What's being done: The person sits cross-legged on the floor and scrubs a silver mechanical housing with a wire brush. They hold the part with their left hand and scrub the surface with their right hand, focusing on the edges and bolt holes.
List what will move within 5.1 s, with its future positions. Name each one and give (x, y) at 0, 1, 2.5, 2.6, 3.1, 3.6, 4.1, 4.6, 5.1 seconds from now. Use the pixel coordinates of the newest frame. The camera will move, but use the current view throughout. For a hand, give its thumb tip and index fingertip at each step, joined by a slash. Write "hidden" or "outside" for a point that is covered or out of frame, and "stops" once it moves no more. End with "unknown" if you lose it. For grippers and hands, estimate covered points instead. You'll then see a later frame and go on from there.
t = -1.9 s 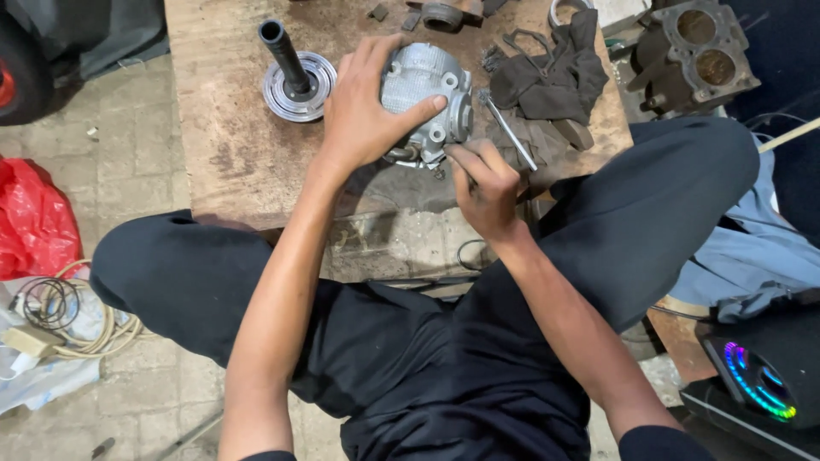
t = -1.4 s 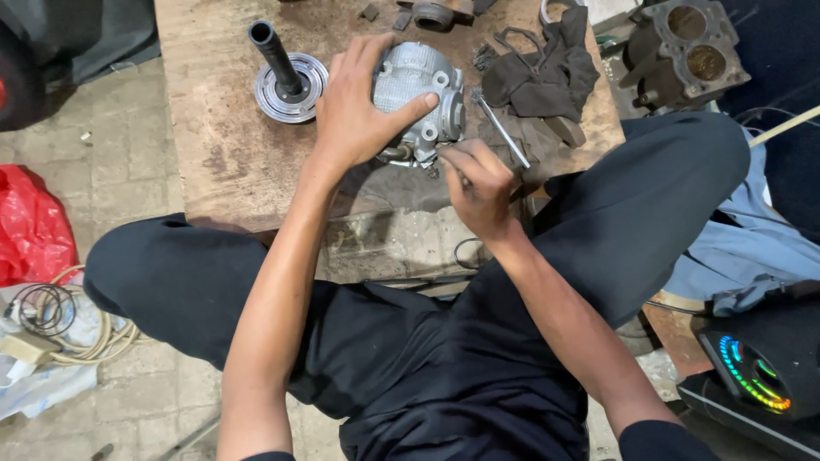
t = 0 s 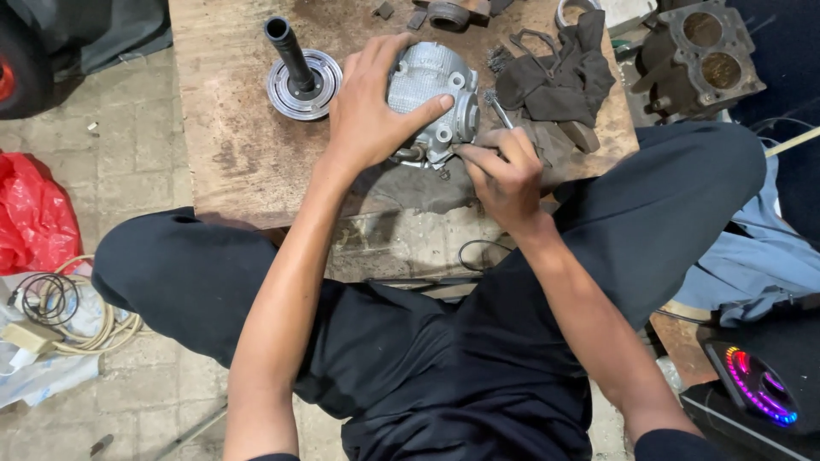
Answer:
small wire brush: (470, 161) (467, 160) (472, 162) (472, 163) (492, 162) (477, 174) (471, 168) stops
right hand: (468, 154)/(461, 148) (473, 160)/(460, 146) (469, 157)/(459, 147) (468, 159)/(458, 148) (476, 153)/(479, 147) (460, 160)/(457, 153) (462, 161)/(454, 151) (467, 163)/(453, 155) (467, 157)/(457, 145)

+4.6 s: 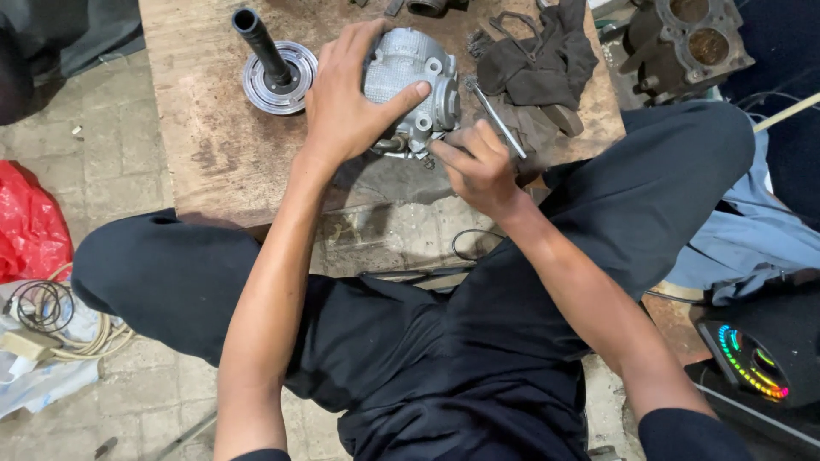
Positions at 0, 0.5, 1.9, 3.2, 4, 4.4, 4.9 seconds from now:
small wire brush: (445, 155) (449, 155) (444, 162) (483, 154) (456, 156) stops
left hand: (425, 89)/(386, 25) (425, 89)/(387, 25) (425, 91)/(387, 27) (423, 89)/(388, 24) (415, 81)/(386, 22) (394, 80)/(384, 26) (387, 85)/(381, 38)
right hand: (447, 152)/(432, 144) (447, 146)/(435, 134) (441, 158)/(428, 150) (473, 145)/(461, 137) (434, 147)/(441, 134) (442, 149)/(444, 132) (453, 146)/(438, 134)

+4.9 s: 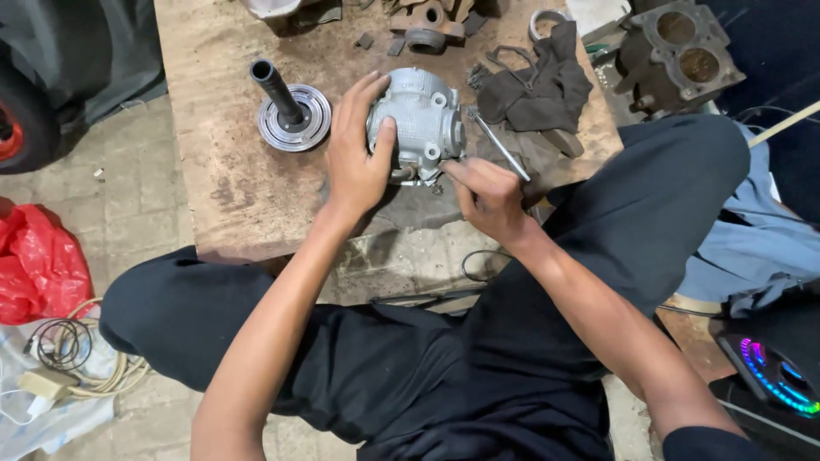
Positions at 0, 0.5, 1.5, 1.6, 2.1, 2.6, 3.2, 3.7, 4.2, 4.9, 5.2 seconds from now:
small wire brush: (460, 182) (462, 182) (466, 181) (465, 189) (465, 184) (473, 192) (458, 194) (465, 187) (456, 194) (457, 194) (487, 170)
right hand: (460, 175)/(444, 165) (462, 178)/(446, 167) (461, 173)/(451, 161) (457, 182)/(443, 169) (463, 181)/(448, 166) (456, 181)/(450, 174) (442, 185)/(437, 177) (448, 174)/(447, 169) (437, 183)/(435, 173) (440, 185)/(435, 174) (492, 166)/(477, 154)

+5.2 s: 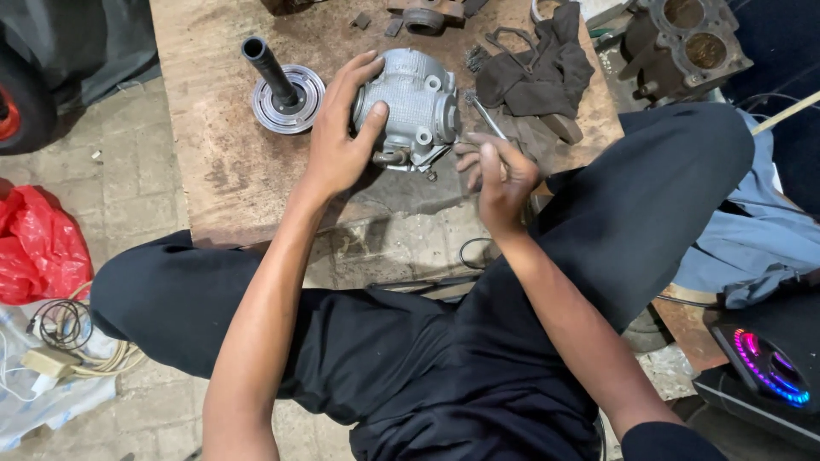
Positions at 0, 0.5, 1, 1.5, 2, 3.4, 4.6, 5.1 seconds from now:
small wire brush: (480, 154) (459, 168) (442, 157) (443, 155) (445, 157) (464, 159) (450, 153) (454, 152)
right hand: (485, 149)/(471, 137) (442, 163)/(444, 158) (434, 156)/(425, 167) (437, 153)/(426, 177) (436, 152)/(432, 164) (454, 160)/(458, 144) (450, 155)/(450, 153) (444, 147)/(441, 168)

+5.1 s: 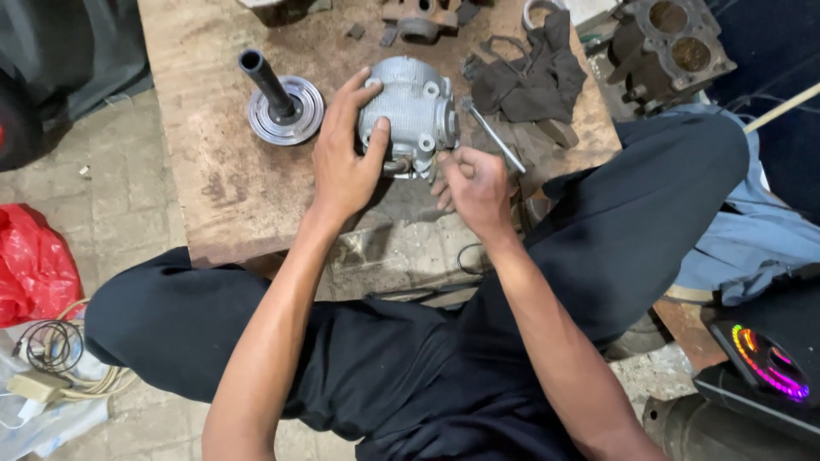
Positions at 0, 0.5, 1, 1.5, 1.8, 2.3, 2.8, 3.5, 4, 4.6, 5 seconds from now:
right hand: (441, 159)/(439, 179) (441, 161)/(442, 159) (434, 182)/(441, 159) (436, 174)/(439, 162) (434, 169)/(436, 164) (435, 166)/(438, 169) (435, 167)/(454, 161) (439, 162)/(453, 159) (446, 162)/(457, 152) (435, 178)/(459, 152) (461, 177)/(460, 167)

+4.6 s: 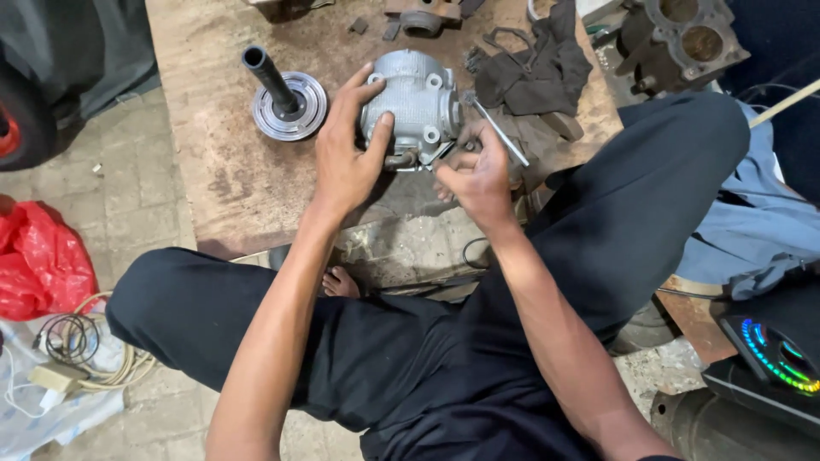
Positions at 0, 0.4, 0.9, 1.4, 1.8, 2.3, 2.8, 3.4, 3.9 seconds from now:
right hand: (437, 169)/(461, 142) (464, 167)/(462, 157) (443, 168)/(443, 152) (447, 161)/(444, 146) (447, 164)/(442, 152) (447, 166)/(442, 161) (448, 163)/(439, 156) (441, 168)/(434, 161) (444, 170)/(437, 162)

